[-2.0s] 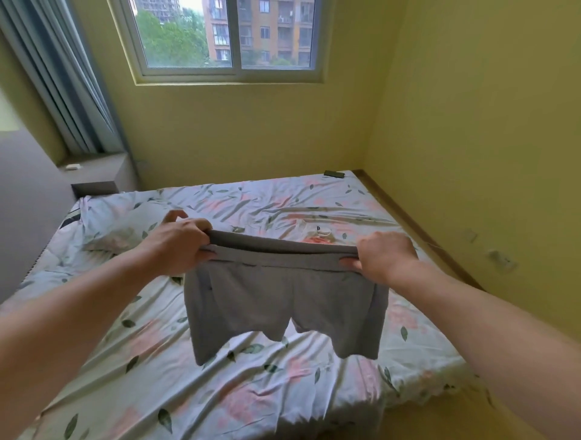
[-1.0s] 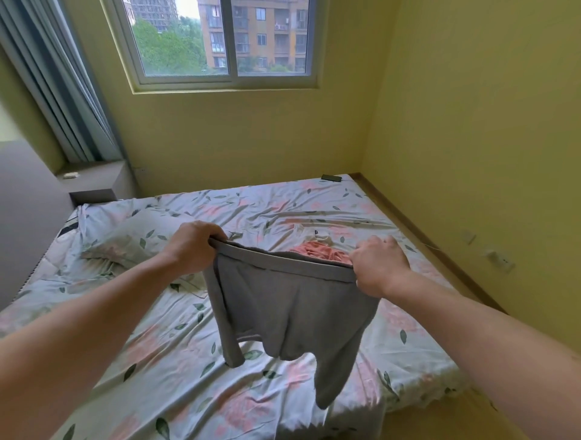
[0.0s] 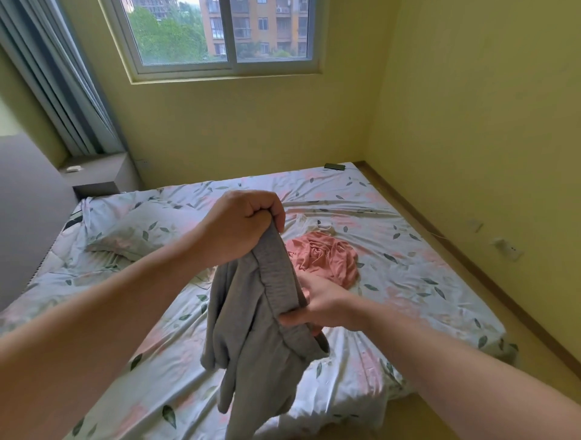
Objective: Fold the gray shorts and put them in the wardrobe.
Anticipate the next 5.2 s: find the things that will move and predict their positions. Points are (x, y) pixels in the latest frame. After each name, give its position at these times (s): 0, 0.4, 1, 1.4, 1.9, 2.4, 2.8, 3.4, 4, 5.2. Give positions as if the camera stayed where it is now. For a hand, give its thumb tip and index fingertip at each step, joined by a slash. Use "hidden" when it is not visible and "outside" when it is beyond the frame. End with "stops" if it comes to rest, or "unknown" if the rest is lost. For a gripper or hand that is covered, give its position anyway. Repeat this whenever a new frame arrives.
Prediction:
gray shorts: (259, 322) (261, 306) (331, 371) (318, 348) (304, 314) (308, 325) (306, 334) (283, 303) (234, 280) (248, 343)
left hand: (261, 219)/(282, 229) (214, 224)/(234, 228) (273, 340)/(291, 337) (287, 327)/(294, 328) (273, 284)/(277, 282) (276, 285)/(272, 277) (265, 289)/(279, 277) (244, 276)/(247, 275) (216, 250)/(223, 238) (230, 408)/(240, 397)
right hand: (282, 321)/(273, 281) (285, 294)/(283, 295) (330, 326)/(339, 325) (351, 338)/(359, 339) (345, 301)/(360, 288) (354, 295)/(366, 285) (350, 292)/(353, 273) (318, 284)/(319, 276) (264, 242)/(258, 240) (286, 382)/(277, 381)

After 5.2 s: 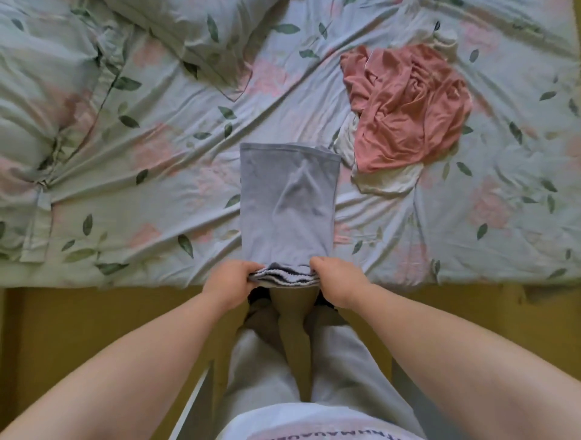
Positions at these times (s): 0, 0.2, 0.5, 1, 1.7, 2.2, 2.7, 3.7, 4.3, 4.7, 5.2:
gray shorts: (288, 213) (288, 227) (291, 201) (295, 193) (294, 191) (292, 195) (291, 201) (293, 206) (414, 253) hidden hidden
left hand: (255, 281)/(268, 270) (257, 299)/(263, 294) (268, 239)/(261, 236) (276, 164)/(272, 161) (299, 205)/(297, 192) (269, 228)/(278, 202) (262, 222)/(279, 201) (263, 199)/(252, 212) (352, 203)/(338, 206) outside unknown
right hand: (330, 279)/(318, 273) (328, 294)/(319, 290) (326, 244)/(317, 236) (320, 170)/(325, 159) (324, 186)/(340, 177) (322, 238)/(311, 211) (324, 230)/(314, 213) (318, 196)/(320, 207) (475, 269)/(470, 271) outside unknown

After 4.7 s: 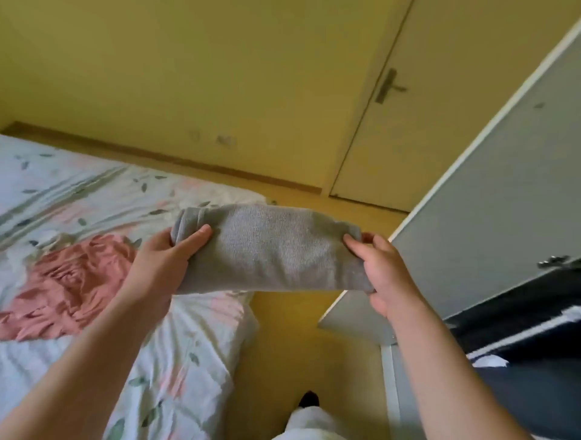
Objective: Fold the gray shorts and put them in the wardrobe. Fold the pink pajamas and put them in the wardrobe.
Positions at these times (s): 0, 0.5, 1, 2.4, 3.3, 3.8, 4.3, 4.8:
gray shorts: (271, 249) outside hidden outside outside outside hidden hidden
left hand: (211, 227)/(209, 232) outside outside outside outside outside (272, 231)/(272, 242) (145, 316)/(151, 318)
right hand: (343, 237)/(346, 239) outside unknown

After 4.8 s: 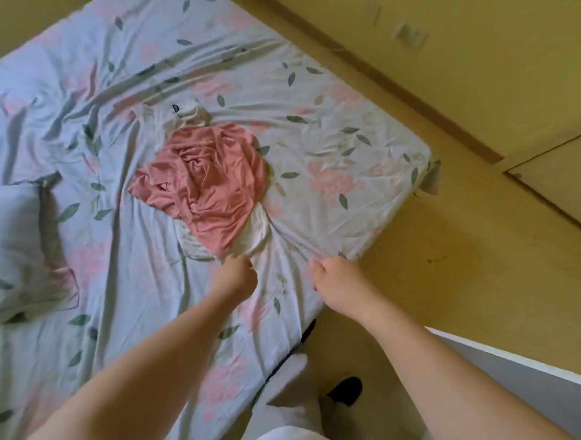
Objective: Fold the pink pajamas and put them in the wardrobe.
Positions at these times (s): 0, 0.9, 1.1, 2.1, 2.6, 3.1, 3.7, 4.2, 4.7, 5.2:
pink pajama top: (204, 181) (201, 175) (196, 168) (335, 309) (307, 308) (264, 276) (290, 249) (382, 245) (381, 206) (443, 175)
left hand: (245, 269)/(249, 270) (210, 243)/(218, 237) (205, 217)/(215, 213) (329, 218)/(416, 138) (162, 211)/(223, 181) unknown
right hand: (312, 254)/(316, 285) (283, 251)/(286, 275) (282, 247)/(287, 271) outside unknown

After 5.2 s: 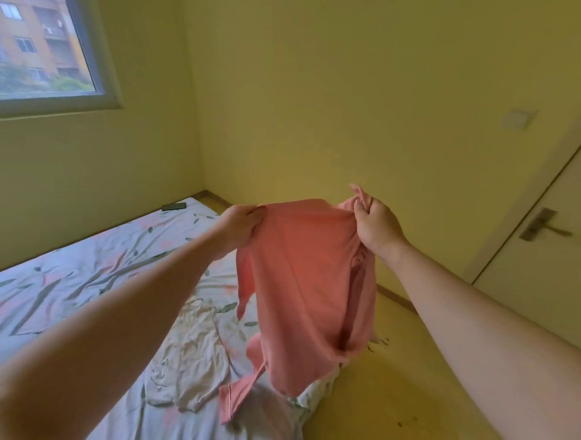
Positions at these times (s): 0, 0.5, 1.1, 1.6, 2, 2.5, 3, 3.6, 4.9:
pink pajama top: (307, 290) (302, 310) (322, 322) (343, 276) (342, 277) (353, 315) (336, 312) (301, 299) (275, 288)
left hand: (262, 209)/(259, 227) (336, 186)/(333, 203) (289, 311)/(279, 310) (270, 199)/(272, 201) (287, 205)/(284, 204) (355, 236)/(346, 242) (344, 210)/(348, 207) (298, 215)/(312, 217) (219, 157)/(240, 157)
right hand: (358, 198)/(341, 204) (334, 229)/(323, 219) (375, 209)/(386, 206) (424, 225)/(425, 228) (460, 210)/(442, 220) (406, 198)/(385, 206) (355, 215)/(355, 223) (342, 201)/(329, 206) (326, 356)/(334, 348)

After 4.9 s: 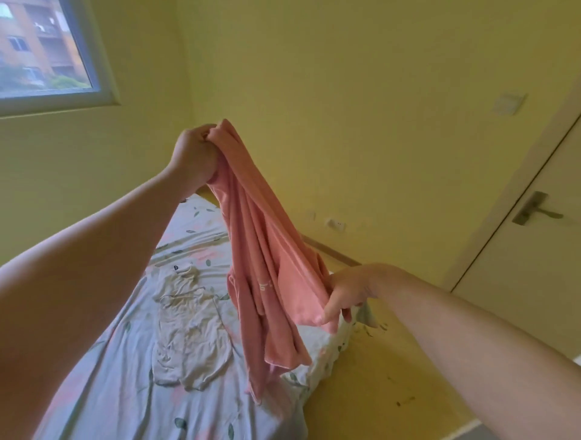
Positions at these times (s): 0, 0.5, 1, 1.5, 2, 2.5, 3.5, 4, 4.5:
pink pajama top: (268, 263) (175, 308) outside outside outside outside outside outside outside
left hand: (213, 142)/(232, 142) (16, 217)/outside outside unknown
right hand: (316, 324)/(324, 318) (280, 264)/(286, 269) (147, 213)/(149, 222) (8, 266)/(5, 265) (128, 321)/(122, 316) (116, 378)/(113, 375) outside (151, 432)/(150, 434) outside

